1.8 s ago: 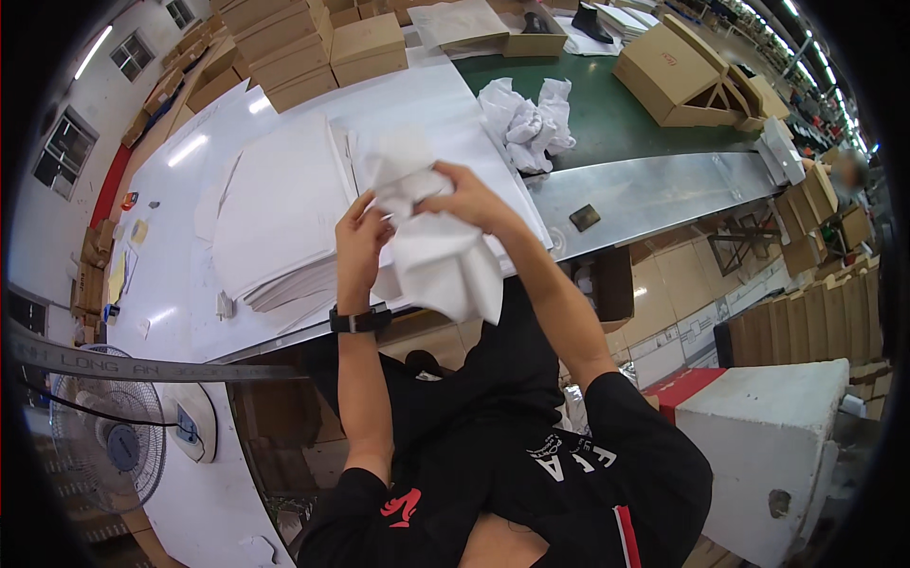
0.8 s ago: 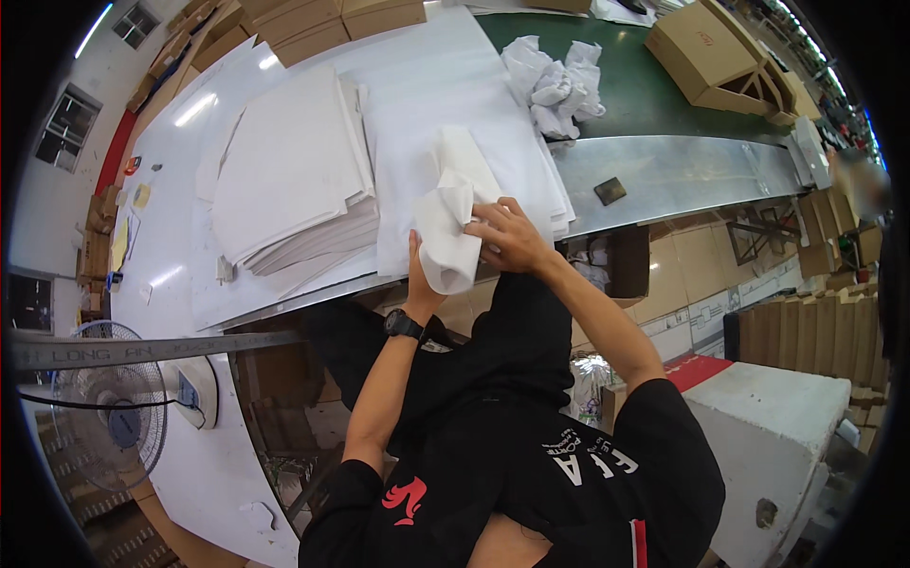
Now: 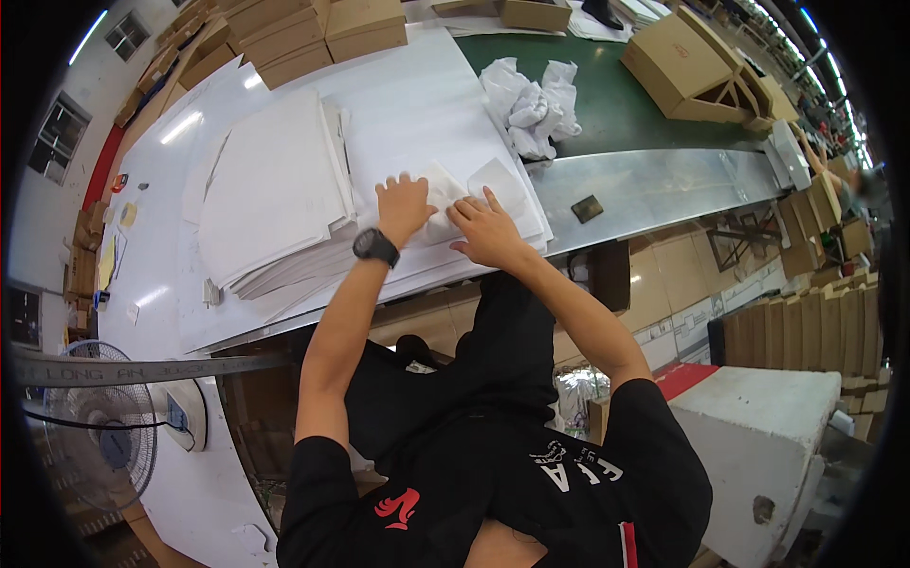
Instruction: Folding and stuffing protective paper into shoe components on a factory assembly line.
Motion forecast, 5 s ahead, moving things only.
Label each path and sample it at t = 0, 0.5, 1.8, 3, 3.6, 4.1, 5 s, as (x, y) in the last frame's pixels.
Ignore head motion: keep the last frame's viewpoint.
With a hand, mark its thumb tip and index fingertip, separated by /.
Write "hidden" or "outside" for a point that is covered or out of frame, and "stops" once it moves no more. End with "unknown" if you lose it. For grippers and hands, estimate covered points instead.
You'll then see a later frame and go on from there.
white stuffing paper: (452, 199) (439, 223) (411, 195) (390, 297) (423, 297) (437, 207) (499, 53)
left hand: (431, 209)/(424, 199) (430, 251)/(423, 222) (418, 217)/(403, 184) (346, 265)/(371, 291) (406, 262)/(448, 263) (358, 250)/(354, 229) (197, 190)/(204, 193)
right hand: (447, 240)/(442, 204) (457, 239)/(456, 214) (420, 178)/(445, 167) (426, 265)/(415, 249) (460, 255)/(482, 225) (441, 227)/(456, 190) (451, 191)/(458, 180)

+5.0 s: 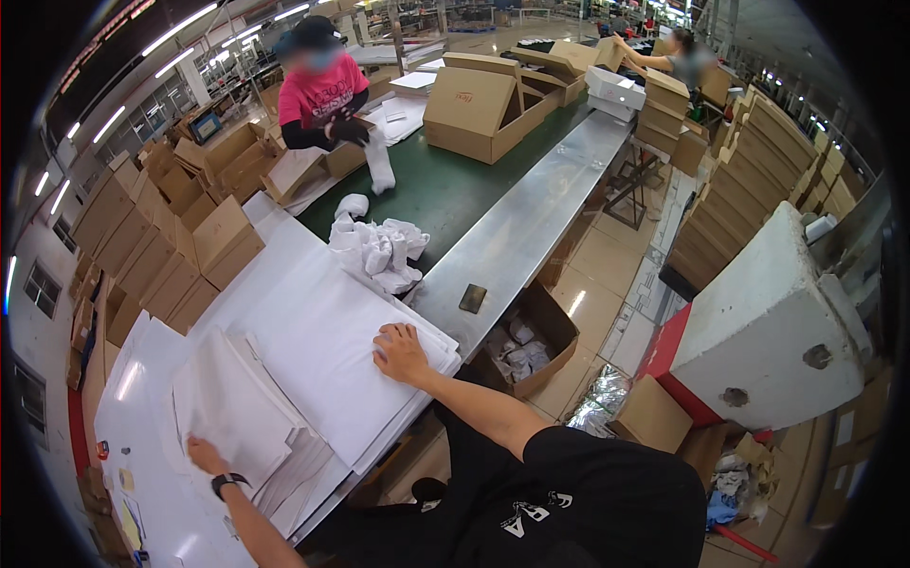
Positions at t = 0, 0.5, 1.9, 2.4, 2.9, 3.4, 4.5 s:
white stuffing paper: (227, 405) (189, 423) (317, 331) (374, 350) (384, 393) stops
left hand: (189, 435)/(196, 436) (240, 424)/(231, 432) (324, 401)/(320, 398) (412, 418)/(388, 394) (405, 439)/(399, 430) (389, 421)/(388, 418) (374, 423)/(362, 405)
right hand: (377, 355)/(377, 343) (384, 353)/(383, 342) (338, 307)/(338, 280) (404, 344)/(400, 330) (422, 396)/(410, 390) (413, 398)/(398, 399) (400, 397)/(390, 377)

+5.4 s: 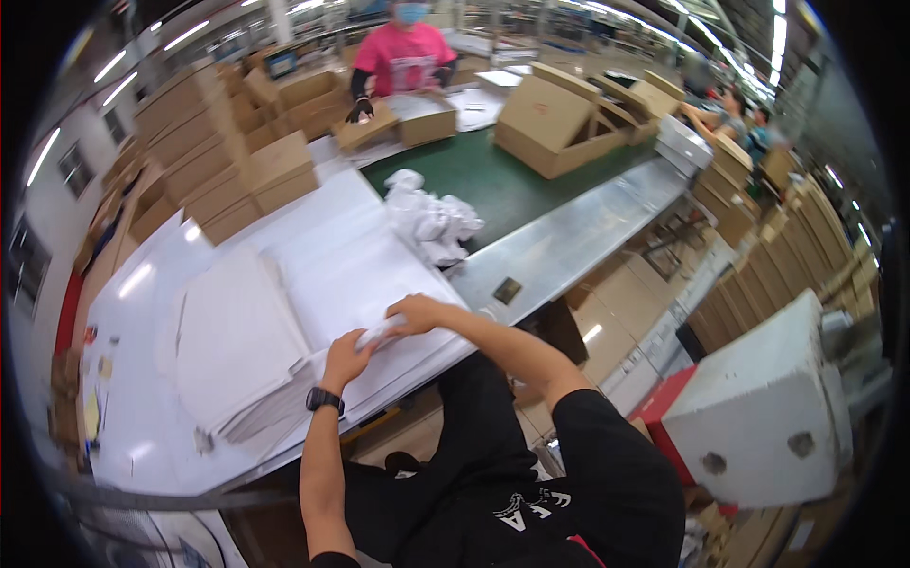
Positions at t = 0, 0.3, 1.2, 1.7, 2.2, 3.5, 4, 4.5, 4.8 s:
white stuffing paper: (378, 332) (374, 319) (389, 345) (351, 392) (349, 417) (411, 163) stops
white stuffing paper: hidden hidden hidden hidden hidden (241, 334) (137, 300) (206, 307) (207, 310)
left hand: (375, 343)/(361, 332) (377, 335)/(366, 319) (372, 360)/(350, 350) (277, 384)/(327, 391) (298, 367)/(351, 343) (250, 344)/(240, 338) (126, 335)/(118, 334) (250, 341)/(243, 340) (217, 334)/(221, 347)
right hand: (388, 340)/(387, 320) (370, 317)/(373, 296) (399, 339)/(376, 319) (352, 357)/(353, 350) (343, 384)/(342, 338) (395, 317)/(401, 300) (396, 316)/(400, 303) stops

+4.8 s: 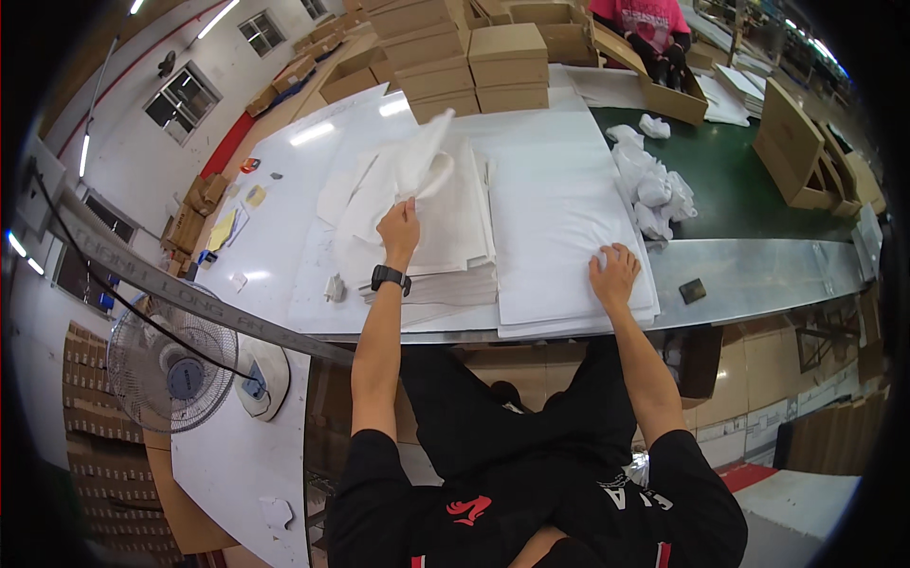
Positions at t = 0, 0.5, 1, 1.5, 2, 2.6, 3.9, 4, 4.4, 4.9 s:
white stuffing paper: (412, 173) (477, 249) (560, 190) (569, 274) (613, 235) (565, 289) (577, 295) (576, 290) (575, 280) (575, 250)
left hand: (413, 199)/(411, 212) (390, 236)/(410, 231) (547, 290)/(545, 278) (562, 335)/(563, 314) (569, 320)/(573, 295) (549, 341)/(550, 329) (565, 315)/(561, 292) (572, 313)/(562, 291) (572, 304)/(570, 279) (564, 252)/(555, 241)
right hand: (597, 260)/(605, 250) (539, 273)/(544, 225) (594, 227)/(601, 206) (598, 320)/(596, 293) (609, 273)/(625, 261) (590, 330)/(582, 313) (591, 317)/(597, 291) (594, 308)/(601, 285) (583, 284)/(586, 268) (583, 255)/(590, 238)

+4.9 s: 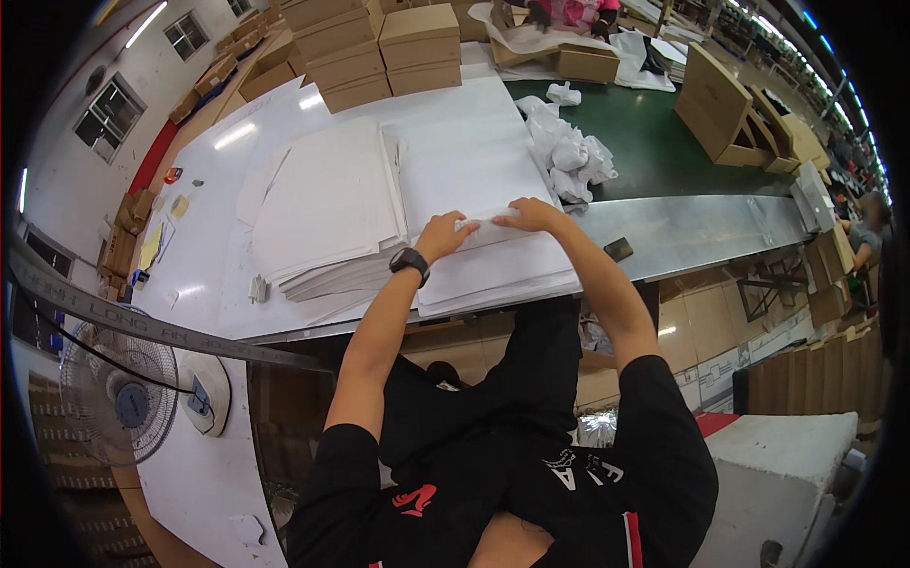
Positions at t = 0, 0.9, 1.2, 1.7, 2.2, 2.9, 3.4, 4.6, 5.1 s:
white stuffing paper: (485, 224) (476, 240) (491, 267) (465, 294) (447, 312) (469, 274) (531, 129) stops
white stuffing paper: hidden hidden hidden hidden hidden (317, 202) (317, 202) (299, 193) (373, 247)
left hand: (472, 227)/(462, 218) (465, 246)/(421, 223) (487, 272)/(470, 242) (445, 262)/(456, 267) (436, 244)/(484, 273) (433, 253)/(473, 260) (351, 200)/(342, 194) (327, 196)/(328, 211) (306, 211)/(319, 213)
right hand: (492, 228)/(498, 210) (483, 234)/(479, 227) (508, 267)/(496, 256) (506, 253)/(502, 262) (468, 265)/(458, 234) (486, 292)/(492, 256) (497, 229)/(511, 214) (506, 237)/(514, 225) (444, 284)/(436, 247)

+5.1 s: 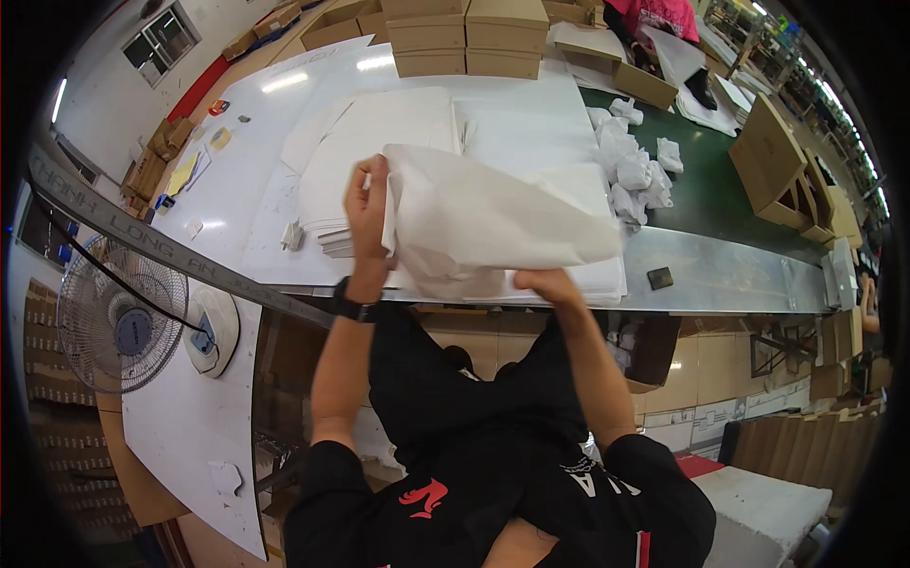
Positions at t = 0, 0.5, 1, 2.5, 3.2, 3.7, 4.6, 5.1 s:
white stuffing paper: (483, 220) (573, 197) (600, 223) (515, 231) (532, 204) (543, 251) (550, 213) (544, 210)
left hand: (380, 164)/(392, 169) (507, 244)/(507, 237) (541, 304)/(546, 266) (517, 283)/(527, 278) (529, 231)/(527, 216) (533, 279)/(538, 247) (542, 226)/(533, 209) (541, 234)/(534, 204)
right hand: (502, 272)/(498, 232) (552, 248)/(551, 221) (568, 232)/(573, 222) (549, 263)/(539, 245) (544, 254)/(545, 222) (549, 277)/(554, 248) (555, 222)/(567, 214) (545, 218)/(560, 201)

